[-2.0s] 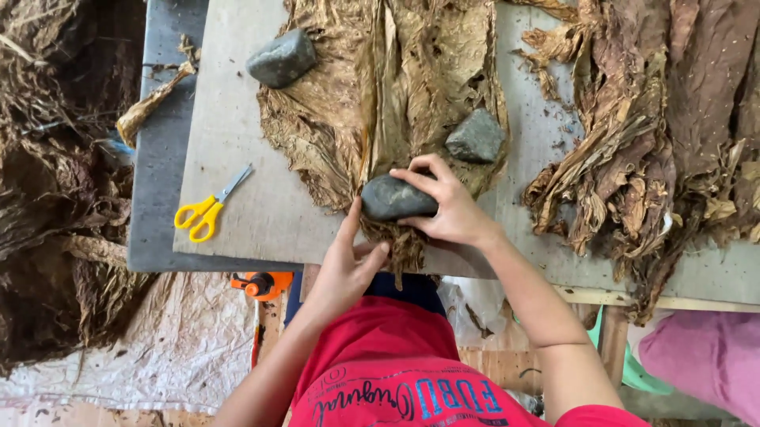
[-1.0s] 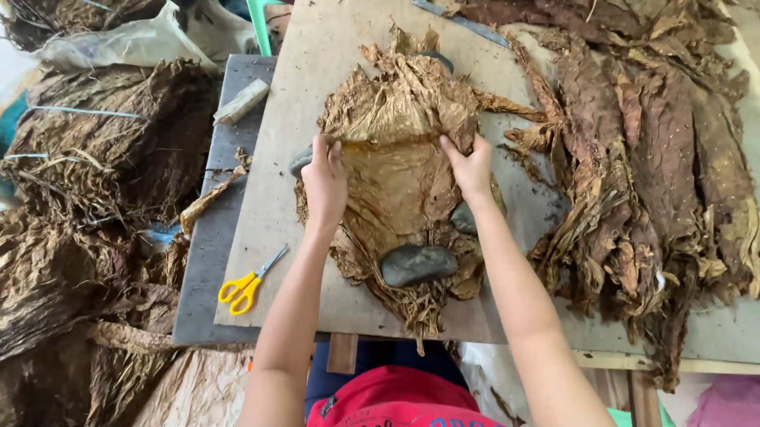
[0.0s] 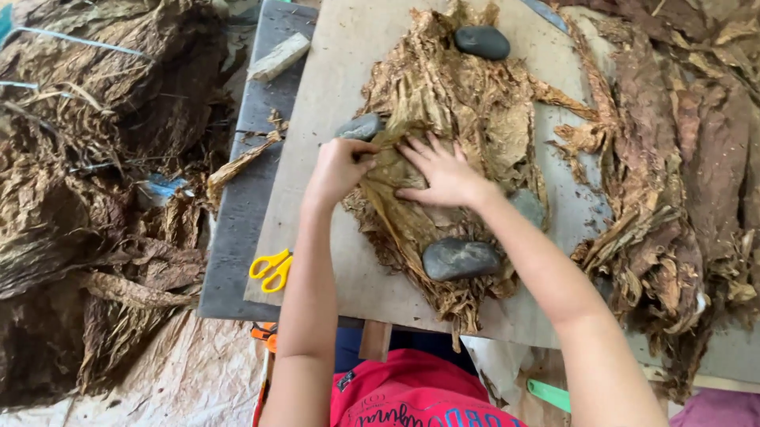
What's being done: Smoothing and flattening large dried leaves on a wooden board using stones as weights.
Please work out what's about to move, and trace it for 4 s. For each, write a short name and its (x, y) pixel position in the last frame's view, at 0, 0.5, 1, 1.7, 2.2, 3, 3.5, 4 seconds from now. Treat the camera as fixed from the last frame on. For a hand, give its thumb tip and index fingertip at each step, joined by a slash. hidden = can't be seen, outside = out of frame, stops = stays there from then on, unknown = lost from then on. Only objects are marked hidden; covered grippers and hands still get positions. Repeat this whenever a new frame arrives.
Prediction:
angular grey stone: (360, 128) (353, 140) (389, 133) (363, 157) stops
large golden-brown dried leaf: (422, 166) (434, 171) (424, 180) (427, 165) (437, 125) (440, 123) (461, 127) (455, 135)
left hand: (377, 164)/(380, 150) (394, 192)/(393, 165) (363, 191)/(373, 145) (339, 191)/(347, 142) (453, 133)/(437, 94) (450, 131)/(407, 94) (496, 186)/(486, 148) (491, 219)/(492, 220)
right hand: (396, 198)/(400, 150) (363, 158)/(345, 135) (372, 163)/(365, 112) (391, 110)/(410, 78) (472, 74)/(478, 43) (469, 117)/(474, 94) (539, 147)/(542, 142) (530, 154)/(526, 141)

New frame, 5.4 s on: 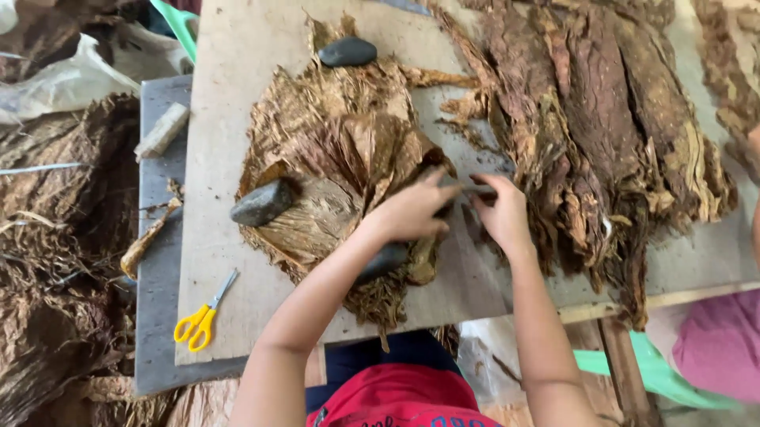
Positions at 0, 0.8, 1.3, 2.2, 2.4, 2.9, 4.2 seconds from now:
angular grey stone: (262, 203) (262, 203) (262, 203) (262, 203) (262, 203) (264, 222) (286, 169)
large golden-brown dried leaf: (350, 178) (346, 164) (358, 175) (355, 179) (345, 182) (348, 200) (355, 183)
left hand: (447, 233)/(460, 191) (263, 97)/(265, 86) (263, 113)/(255, 116) (262, 119)/(248, 126) (263, 113)/(247, 124) (275, 257)/(259, 212) (298, 193)/(280, 155)
right hand: (475, 192)/(473, 174) (410, 116)/(405, 86) (447, 117)/(451, 107) (444, 121)/(447, 109) (366, 131)/(346, 122) (259, 193)/(246, 171) (231, 100)/(249, 157)

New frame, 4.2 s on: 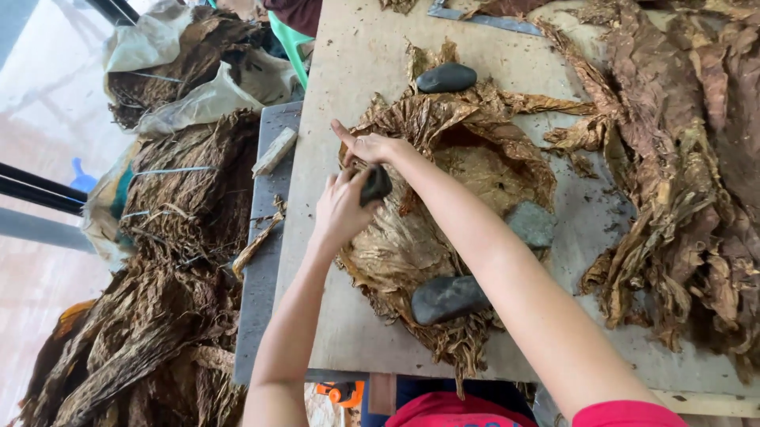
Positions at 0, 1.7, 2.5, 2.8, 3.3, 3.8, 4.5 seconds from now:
angular grey stone: (374, 184) (346, 180) stops
smooth black oval stone: (446, 78) (412, 81) outside outside (460, 24) (444, 28) (436, 36)
blocky green-grey stone: (531, 224) (531, 224) (531, 224) (531, 224) (531, 224) (531, 224) (545, 209)
large golden-brown dried leaf: (439, 202) (451, 165) (450, 151) (447, 158) (469, 159) (467, 163) (454, 166)
left hand: (383, 207)/(370, 170) (401, 113)/(410, 71) outside outside (447, 48)/(442, 16) (460, 59)/(455, 21) (551, 245)/(557, 187)
right hand: (333, 120)/(342, 170) outside unknown

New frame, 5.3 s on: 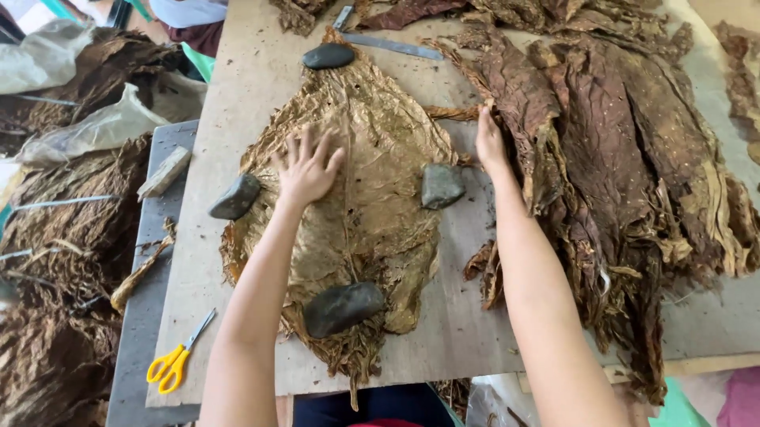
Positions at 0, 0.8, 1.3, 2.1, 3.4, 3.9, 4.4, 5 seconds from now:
wrinkled brown dried leaf: hidden hidden hidden hidden (544, 70) (555, 82) (339, 160) (360, 178)
left hand: (353, 151)/(340, 129) (330, 127)/(291, 112) (342, 170)/(323, 149) (330, 174)/(316, 158) (329, 173)/(318, 154) (331, 172)/(321, 156) (351, 186)/(317, 151) (350, 212)/(332, 162)
right hand: (480, 105)/(475, 106) (357, 162)/(366, 139) (365, 163)/(373, 139) (421, 269)/(413, 248) (587, 68)/(626, 50) (525, 21)/(539, 33) (423, 240)/(425, 207) (356, 198)/(372, 188)

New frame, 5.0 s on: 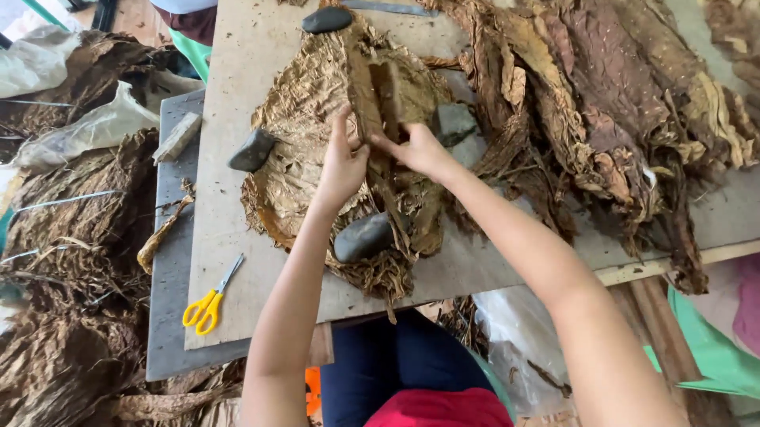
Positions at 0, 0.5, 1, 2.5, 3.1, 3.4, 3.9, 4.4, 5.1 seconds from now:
large dark oblong stone: (367, 236) (367, 236) (367, 236) (357, 187) (358, 214) (353, 221) stops
wrinkled brown dried leaf: (374, 113) (350, 125) (340, 126) (344, 130) (323, 143) (316, 141) (337, 138) (330, 141) (311, 147)
left hand: (366, 149)/(347, 99) (333, 159)/(291, 133) (317, 172)/(299, 155) (347, 202)/(335, 175) (325, 243)/(322, 200) (303, 208)/(308, 190) (318, 97)/(301, 97) (294, 144)/(301, 137) (264, 159)/(270, 138)
right hand: (370, 138)/(382, 135) (413, 126)/(415, 128) (395, 119)/(393, 120) (358, 217)/(353, 173) (369, 241)/(359, 198) (361, 221)/(354, 178) (316, 120)/(323, 101) (314, 130)/(324, 103) (319, 132)/(329, 106)

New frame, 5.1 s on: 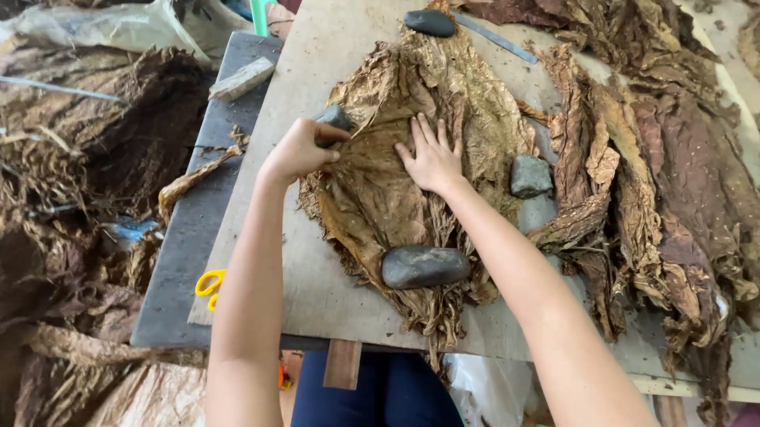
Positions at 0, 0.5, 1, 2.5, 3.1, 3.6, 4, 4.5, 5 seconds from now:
angular grey stone: (332, 121) (309, 129) (337, 51) (343, 145) stops
blocky green-grey stone: (531, 177) (531, 177) (531, 177) (531, 177) (531, 177) (530, 248) (485, 184) (510, 205) (503, 205)
wrinkled brown dried leaf: (392, 160) (393, 157) (397, 166) (451, 148) (434, 132) (417, 146) (434, 152) (403, 152) (406, 151)
left hand: (340, 154)/(352, 135) (379, 170)/(387, 167) (340, 154)/(359, 121) (528, 240)/(531, 233) (528, 192)/(565, 171) (544, 293)/(536, 237) (496, 215)/(486, 170) (516, 208)/(512, 178) (418, 165)/(413, 133)
right hand: (397, 144)/(413, 120) (327, 154)/(307, 121) (328, 79)/(328, 43) (521, 111)/(525, 108) (506, 109)/(498, 100) (521, 168)/(521, 164) (547, 171)/(544, 169) (524, 188)/(527, 187) (406, 193)/(424, 158)

